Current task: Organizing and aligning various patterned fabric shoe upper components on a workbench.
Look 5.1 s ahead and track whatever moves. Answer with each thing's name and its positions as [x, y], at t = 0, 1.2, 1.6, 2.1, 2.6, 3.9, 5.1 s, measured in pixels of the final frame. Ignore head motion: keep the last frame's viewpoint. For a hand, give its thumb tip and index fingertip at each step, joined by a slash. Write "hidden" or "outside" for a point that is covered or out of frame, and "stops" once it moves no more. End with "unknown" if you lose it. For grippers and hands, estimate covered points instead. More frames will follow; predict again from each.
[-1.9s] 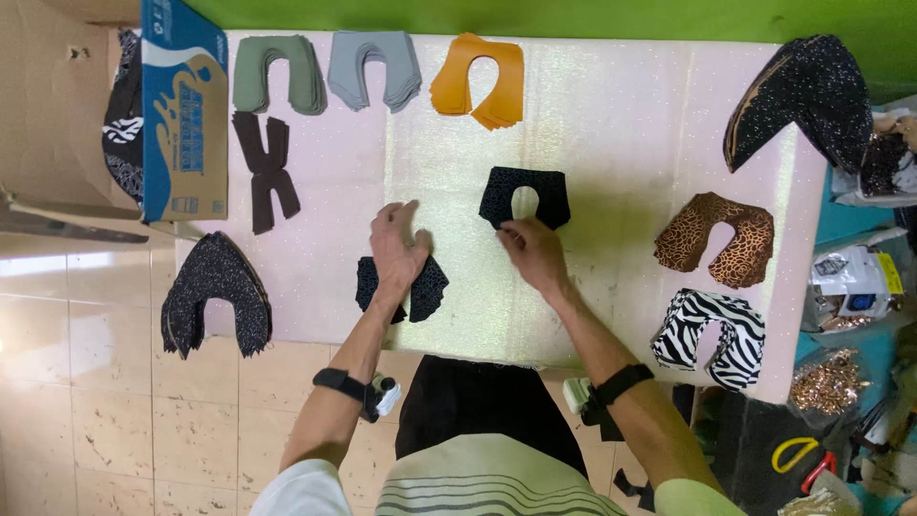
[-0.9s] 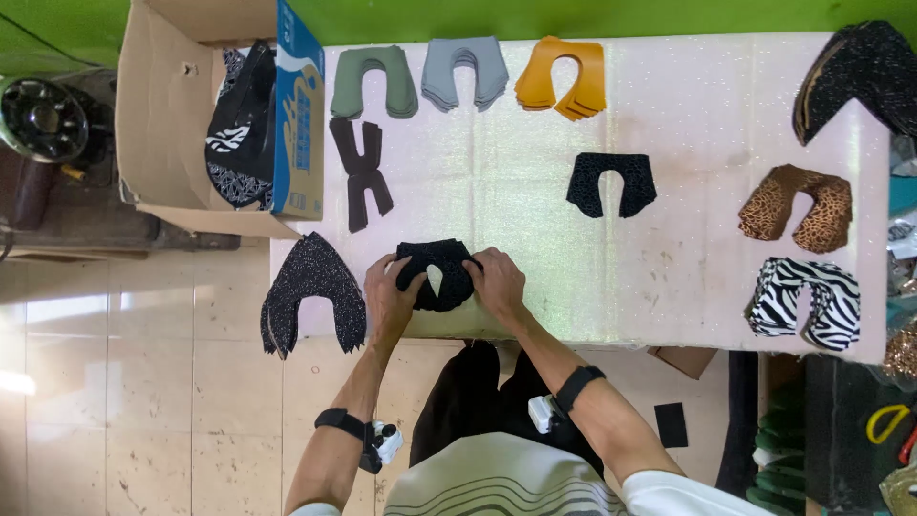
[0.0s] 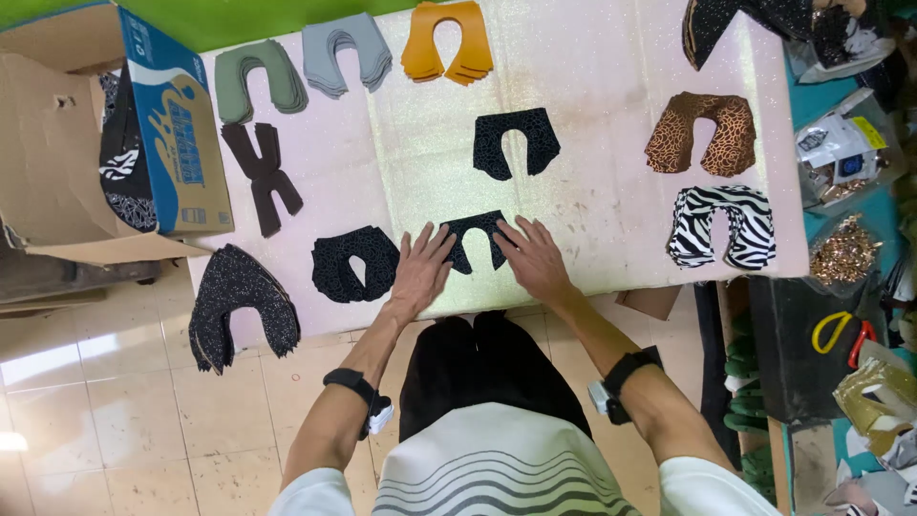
black patterned U-shaped fabric piece: [476, 229] [474, 229] [474, 227] [491, 218] [524, 122] [512, 122] [512, 122]
black patterned U-shaped fabric piece: [354, 251] [354, 251] [354, 251] [354, 251] [354, 251] [352, 252] [467, 245]
left hand: [449, 266]/[452, 236] [444, 257]/[445, 232] [447, 246]/[439, 216] [467, 220]/[467, 205] [504, 149]/[500, 122] [366, 232]/[363, 210] [442, 249]/[444, 234]
right hand: [509, 254]/[497, 236] [497, 253]/[504, 219] [499, 228]/[509, 202] [508, 215]/[515, 206] [553, 135]/[553, 115] [463, 193]/[461, 184] [485, 238]/[484, 231]

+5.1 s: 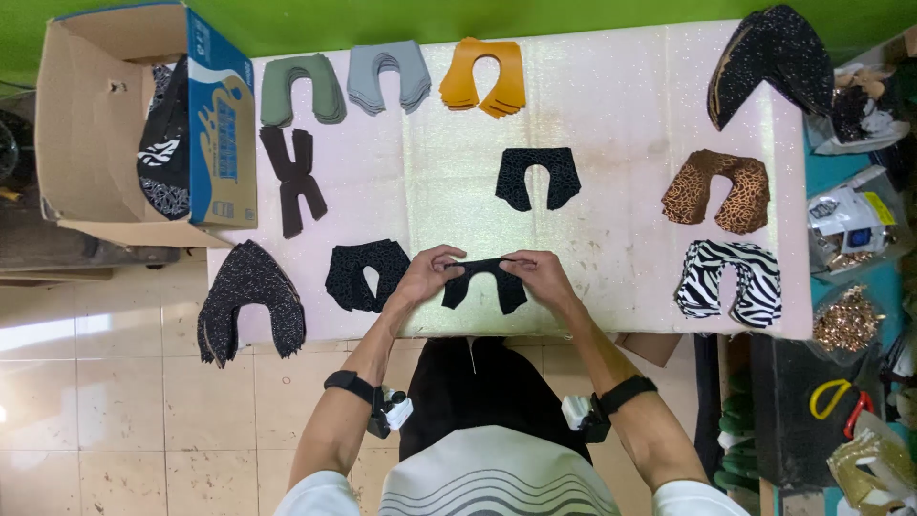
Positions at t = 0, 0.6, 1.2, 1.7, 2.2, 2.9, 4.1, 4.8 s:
black patterned U-shaped fabric piece: [483, 271] [491, 266] [491, 268] [493, 265] [494, 266] [540, 172] stops
left hand: [462, 273]/[465, 259] [478, 299]/[475, 258] [475, 303]/[472, 258] [467, 284]/[461, 244] [472, 275]/[471, 258] [521, 187]/[521, 162] [504, 205]/[503, 180] [381, 271]/[379, 249]
right hand: [503, 267]/[503, 261] [511, 299]/[517, 258] [511, 304]/[516, 258] [529, 261]/[539, 247] [519, 270]/[529, 264] [578, 181]/[578, 163] [549, 169]/[545, 147] [519, 177]/[520, 153]

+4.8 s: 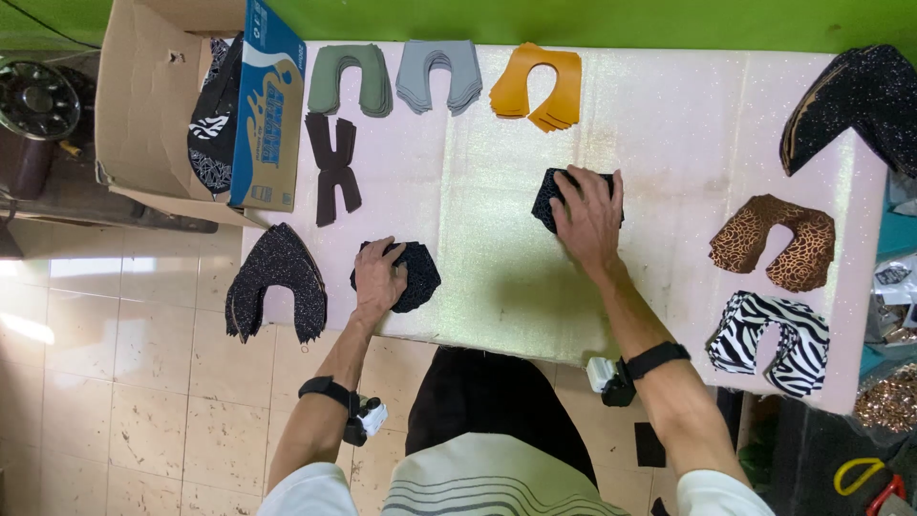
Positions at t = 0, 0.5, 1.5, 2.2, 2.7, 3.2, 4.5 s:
black patterned U-shaped fabric piece: [398, 262] [396, 261] [525, 280] [523, 287] [525, 284] [528, 287] [584, 192]
left hand: [401, 270]/[402, 247] [400, 269]/[399, 254] [485, 279]/[492, 261] [498, 313]/[500, 267] [500, 309]/[499, 265] [501, 291]/[505, 274] [550, 204]/[557, 179]
right hand: [555, 200]/[559, 175] [515, 252]/[514, 237] [564, 282]/[565, 271] [543, 304]/[560, 273] [542, 311]/[559, 278] [550, 303]/[561, 293] [611, 210]/[619, 187]

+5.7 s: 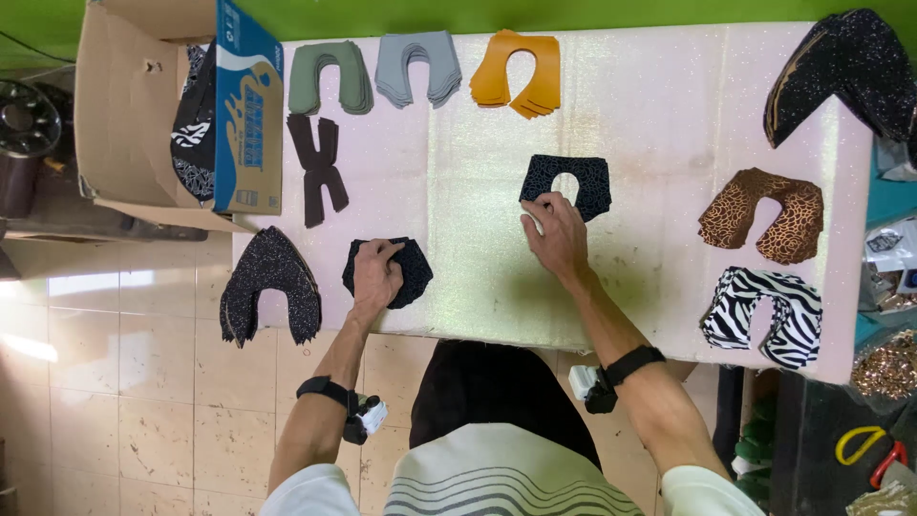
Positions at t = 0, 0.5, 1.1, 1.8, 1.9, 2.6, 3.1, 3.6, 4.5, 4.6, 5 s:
black patterned U-shaped fabric piece: [390, 258] [397, 266] [508, 262] [510, 262] [511, 261] [518, 263] [561, 205] [563, 181] [562, 178] [564, 176] [564, 170]
left hand: [390, 265]/[399, 246] [406, 268]/[406, 261] [476, 266]/[478, 248] [476, 299]/[482, 255] [476, 302]/[482, 254] [488, 270]/[495, 251] [534, 213]/[537, 189] [536, 193]/[542, 170] [479, 212]/[481, 194] [449, 224]/[455, 212] [383, 278]/[390, 257]
right hand: [523, 218]/[526, 205] [478, 258]/[482, 242] [533, 263]/[537, 254] [524, 302]/[535, 260] [524, 302]/[536, 260] [544, 265]/[551, 261] [594, 214]/[594, 194] [597, 188]/[606, 166] [573, 188]/[589, 171] [557, 195]/[567, 179] [512, 223]/[517, 207]

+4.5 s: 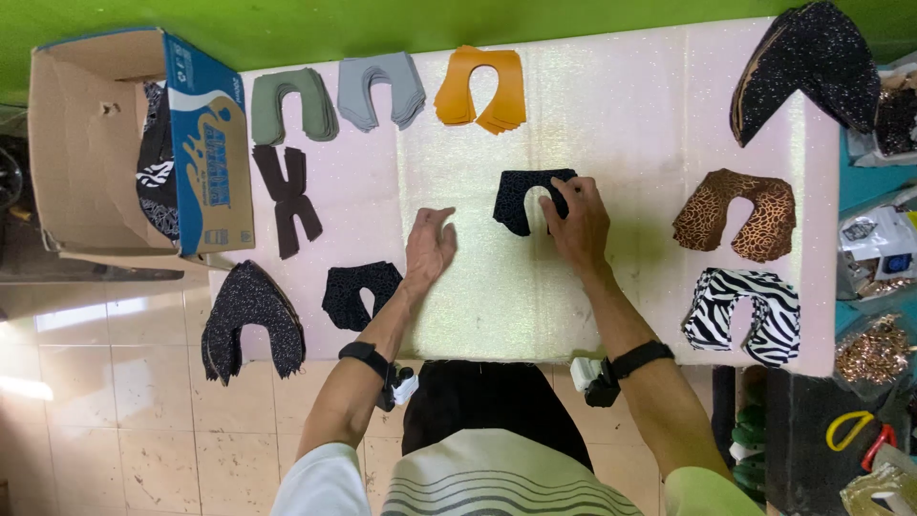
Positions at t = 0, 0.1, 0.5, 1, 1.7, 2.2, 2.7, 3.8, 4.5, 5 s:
black patterned U-shaped fabric piece: [362, 281] [362, 281] [358, 285] [389, 299] [475, 282] [497, 273] [534, 227] [541, 185] stops
black patterned U-shaped fabric piece: hidden hidden hidden hidden hidden [475, 284] [475, 284] [475, 284] [484, 282] [500, 263]
left hand: [451, 228]/[451, 209] [422, 242]/[427, 229] [361, 300]/[367, 279] [400, 295]/[400, 287] [451, 285]/[451, 269] [479, 285]/[481, 276] [499, 234]/[503, 227] [511, 210]/[505, 180] [480, 291]/[483, 262] [475, 268]/[474, 245]
right hand: [541, 199]/[556, 181] [525, 208]/[534, 190] [482, 239]/[487, 222] [433, 301]/[438, 268] [498, 279]/[504, 273] [516, 268]/[520, 259] [556, 246]/[555, 219] [567, 203]/[572, 182] [499, 291]/[503, 277] [529, 262]/[534, 261]

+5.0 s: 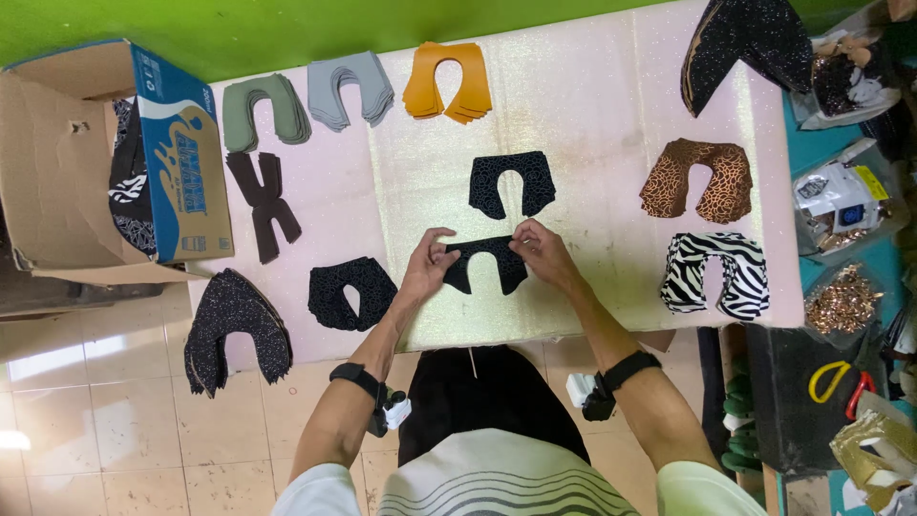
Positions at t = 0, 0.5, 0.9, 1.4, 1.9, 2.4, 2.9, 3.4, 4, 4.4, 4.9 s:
black patterned U-shaped fabric piece: [483, 251] [510, 194] [508, 181] [506, 183] [506, 172] stops
black patterned U-shaped fabric piece: [351, 278] [351, 278] [351, 278] [351, 278] [351, 278] [347, 286] [405, 282] [460, 260] stops
black patterned U-shaped fabric piece: hidden hidden hidden hidden hidden hidden [392, 307] [442, 290] [454, 278] [486, 232] [513, 183]
left hand: [460, 256]/[457, 235] [483, 211]/[486, 191] [487, 201]/[484, 180] [486, 200]/[479, 175] [425, 221]/[427, 203] [346, 292]/[344, 271] [401, 279]/[398, 272] [431, 262]/[429, 245] [435, 282]/[432, 271] [458, 239]/[457, 233] [481, 208]/[481, 188]
right hand: [511, 243]/[515, 242] [540, 206]/[539, 185] [539, 187]/[541, 162] [536, 188]/[540, 163] [504, 188]/[507, 172] [437, 253]/[436, 238] [409, 304]/[408, 261] [480, 264]/[488, 248] [473, 288]/[482, 284] [512, 237]/[519, 229] [539, 195]/[540, 175]

